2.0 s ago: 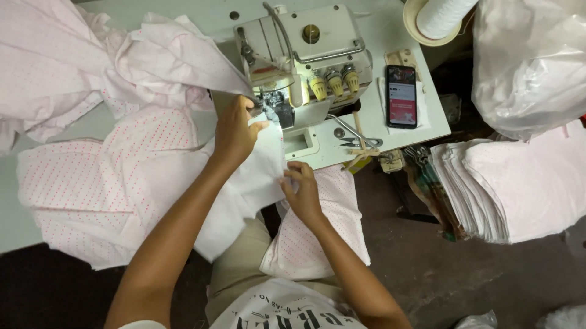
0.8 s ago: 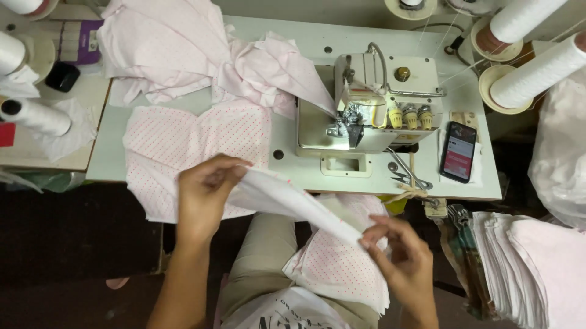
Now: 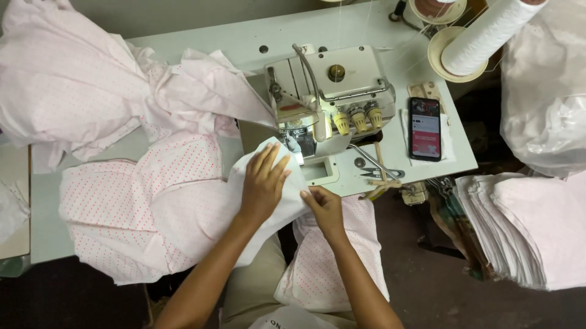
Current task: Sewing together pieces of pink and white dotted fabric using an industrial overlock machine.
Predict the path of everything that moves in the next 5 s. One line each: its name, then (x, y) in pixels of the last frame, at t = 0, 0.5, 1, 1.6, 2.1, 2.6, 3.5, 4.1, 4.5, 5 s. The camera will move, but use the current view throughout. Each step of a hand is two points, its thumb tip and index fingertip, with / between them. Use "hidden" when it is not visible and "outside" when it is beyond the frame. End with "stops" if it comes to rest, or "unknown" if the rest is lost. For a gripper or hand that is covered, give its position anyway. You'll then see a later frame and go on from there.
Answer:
pair of pink dotted fabric panels: (233, 203) (255, 196) (206, 179) (213, 134) (216, 123) (218, 98) stops
pink dotted fabric panel: (128, 206) (128, 206) (128, 206) (128, 206) (128, 206) (128, 206) (144, 220) (226, 219) (235, 207) (235, 207)
left hand: (289, 167)/(288, 153) (264, 131)/(259, 119) (235, 166)/(228, 138) (268, 116)/(254, 90) (211, 127)/(187, 119) (209, 164)/(198, 151) (221, 167)/(215, 171) (281, 171)/(271, 151) (289, 287)/(295, 286) (335, 234)/(335, 232)
right hand: (300, 191)/(300, 188) (295, 194)/(296, 195) (295, 187)/(295, 188) (293, 160)/(293, 176) (326, 191)/(324, 206) (291, 215)/(294, 230) (238, 235)/(238, 232) (316, 224)/(316, 225) (338, 252)/(334, 246) (364, 268)/(363, 258)

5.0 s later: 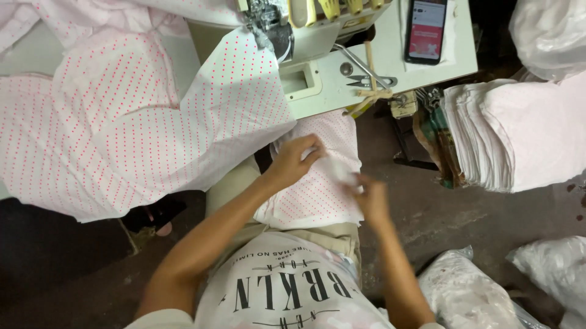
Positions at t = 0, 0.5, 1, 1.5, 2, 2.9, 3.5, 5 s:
pink dotted fabric panel: (201, 128) (201, 128) (195, 134) (200, 146) (241, 163) (208, 114) (223, 100) (155, 23)
pink dotted fabric panel with white back: (316, 183) (288, 231) (232, 144) (210, 156) (246, 184) (214, 113) (228, 99) (161, 22)
left hand: (319, 153)/(320, 151) (221, 186)/(220, 186) (248, 48)/(233, 39) (169, 100)/(168, 102) (143, 154)/(139, 146) (252, 59)/(252, 53) (226, 23)/outside outside
right hand: (348, 186)/(348, 176) (331, 256)/(330, 249) (280, 120)/(283, 117) (288, 169)/(289, 160) (319, 170)/(325, 167) (277, 101)/(280, 93) (275, 103)/(281, 99) (296, 64)/(296, 96)

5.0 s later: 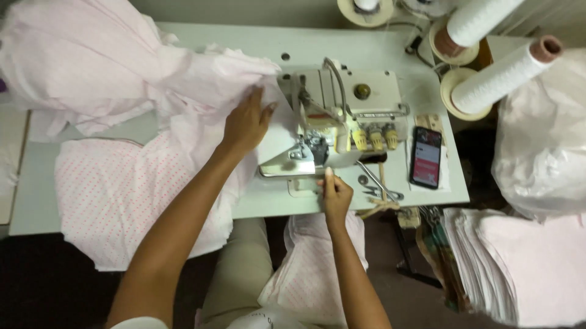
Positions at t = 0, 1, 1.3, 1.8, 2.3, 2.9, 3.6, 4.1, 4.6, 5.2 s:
pair of pink dotted fabric panels: (206, 75) outside (131, 35) (126, 46) (126, 46) (126, 46) (126, 46) hidden hidden hidden
pink dotted fabric panel: (233, 128) (245, 128) (245, 128) (251, 101) stops
pink dotted fabric panel with white back: (238, 128) (245, 128) (245, 128) (251, 101) stops
pink dotted fabric panel: (128, 201) (128, 201) (128, 201) (128, 201) (128, 201) (120, 222) (250, 210) (242, 201) stops
pink dotted fabric panel with white back: (307, 270) (307, 270) (307, 270) (307, 270) (307, 270) (307, 270) (307, 270) (307, 270) (307, 270) (353, 295)
left hand: (270, 103)/(262, 88) outside (112, 13)/outside (227, 91)/(227, 74) (210, 163)/(208, 165) (86, 199)/(85, 202) (293, 168)/(292, 151) (282, 266)/(281, 267) (287, 291)/(286, 287) (274, 262)/(277, 258)
right hand: (327, 172)/(323, 194) (316, 176)/(316, 193) (316, 174)/(317, 192) (318, 175)/(314, 188) (315, 176)/(314, 191) (154, 258)/(152, 250) (300, 235)/(298, 236) (334, 254)/(332, 251) (327, 289)/(325, 283) outside/(342, 325)

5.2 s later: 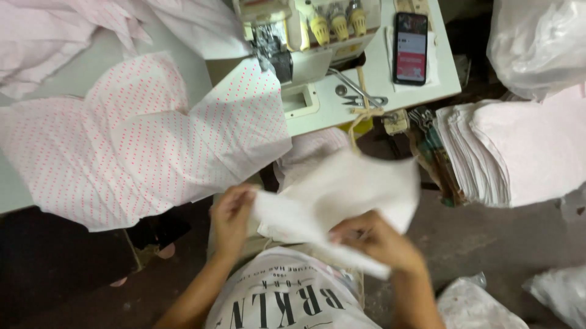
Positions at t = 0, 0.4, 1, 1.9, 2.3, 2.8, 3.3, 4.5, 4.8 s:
pink dotted fabric panel: (211, 137) (211, 137) (211, 147) (225, 144) (217, 131) (223, 120) (206, 98) (181, 63) outside
pink dotted fabric panel with white back: (339, 206) (199, 170) (226, 146) (241, 143) (227, 131) (237, 115) (206, 98) (187, 62) outside
left hand: (253, 190)/(255, 186) (249, 66)/(242, 65) (234, 84)/(231, 85) (227, 49)/(225, 49) (257, 83)/(256, 74) (240, 55)/(235, 36) (186, 85)/(175, 57) (194, 96)/(225, 116) (146, 4)/outside
right hand: (338, 242)/(330, 235) (282, 168)/(283, 163) (274, 150)/(274, 147) (296, 153)/(307, 142) (274, 115)/(275, 113) (277, 126)/(279, 124) (273, 119)/(274, 123) (315, 127)/(315, 146) (305, 142)/(308, 162)

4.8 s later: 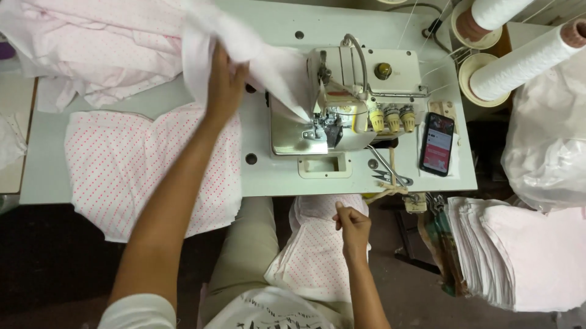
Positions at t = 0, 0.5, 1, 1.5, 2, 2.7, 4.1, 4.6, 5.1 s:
pink dotted fabric panel: (243, 59) (255, 49) stops
pink dotted fabric panel with white back: (243, 59) (255, 49) stops
pink dotted fabric panel: (151, 172) (151, 172) (153, 169) (164, 174) (217, 200) (273, 170) (273, 170) (263, 181) (281, 221)
pink dotted fabric panel with white back: (313, 260) (313, 260) (313, 260) (313, 260) (313, 260) (313, 260) (288, 222) (281, 184) (285, 234)
left hand: (242, 68)/(229, 49) (212, 123)/(214, 114) (215, 118)/(209, 119) (167, 149)/(167, 150) (287, 118)/(287, 114) (301, 232)/(294, 236) (313, 151)/(308, 148) (306, 135)/(299, 136) (226, 176)/(222, 179)
right hand: (338, 205)/(337, 224) (277, 202)/(283, 218) (258, 203)/(264, 218) (214, 192)/(227, 160) (276, 216)/(276, 218) (337, 236)/(336, 231) (322, 255)/(322, 252) (312, 192)/(313, 189) (347, 253)/(350, 249)

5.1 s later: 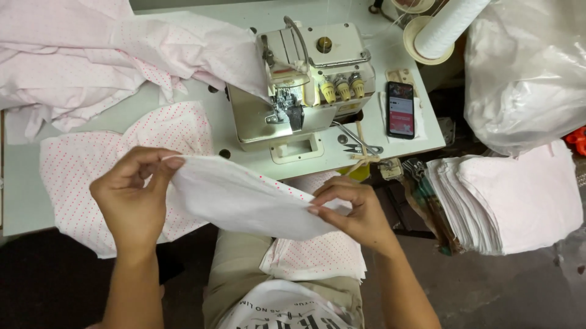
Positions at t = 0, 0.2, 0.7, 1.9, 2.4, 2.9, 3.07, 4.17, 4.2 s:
pink dotted fabric panel: (243, 192) (248, 195) (228, 180) (246, 156) (204, 130) (220, 110) (213, 97) (186, 53) (186, 53)
pink dotted fabric panel with white back: (245, 201) (253, 206) (227, 187) (250, 156) (204, 130) (220, 109) (213, 96) (186, 53) (186, 53)
left hand: (180, 157)/(176, 159) (184, 166)/(184, 165) (152, 117)/(162, 120) (249, 101)/(239, 87) (251, 134)/(243, 106) (260, 95)/(248, 70) (247, 82)/(230, 60) (197, 140)/(187, 135) (194, 140)/(187, 138)
right hand: (311, 212)/(312, 207) (319, 202)/(323, 200) (301, 229)/(309, 222) (284, 162)/(286, 161) (281, 159)/(283, 158) (283, 131)/(284, 143) (283, 130)/(285, 145) (281, 185)/(286, 201) (273, 185)/(280, 201)

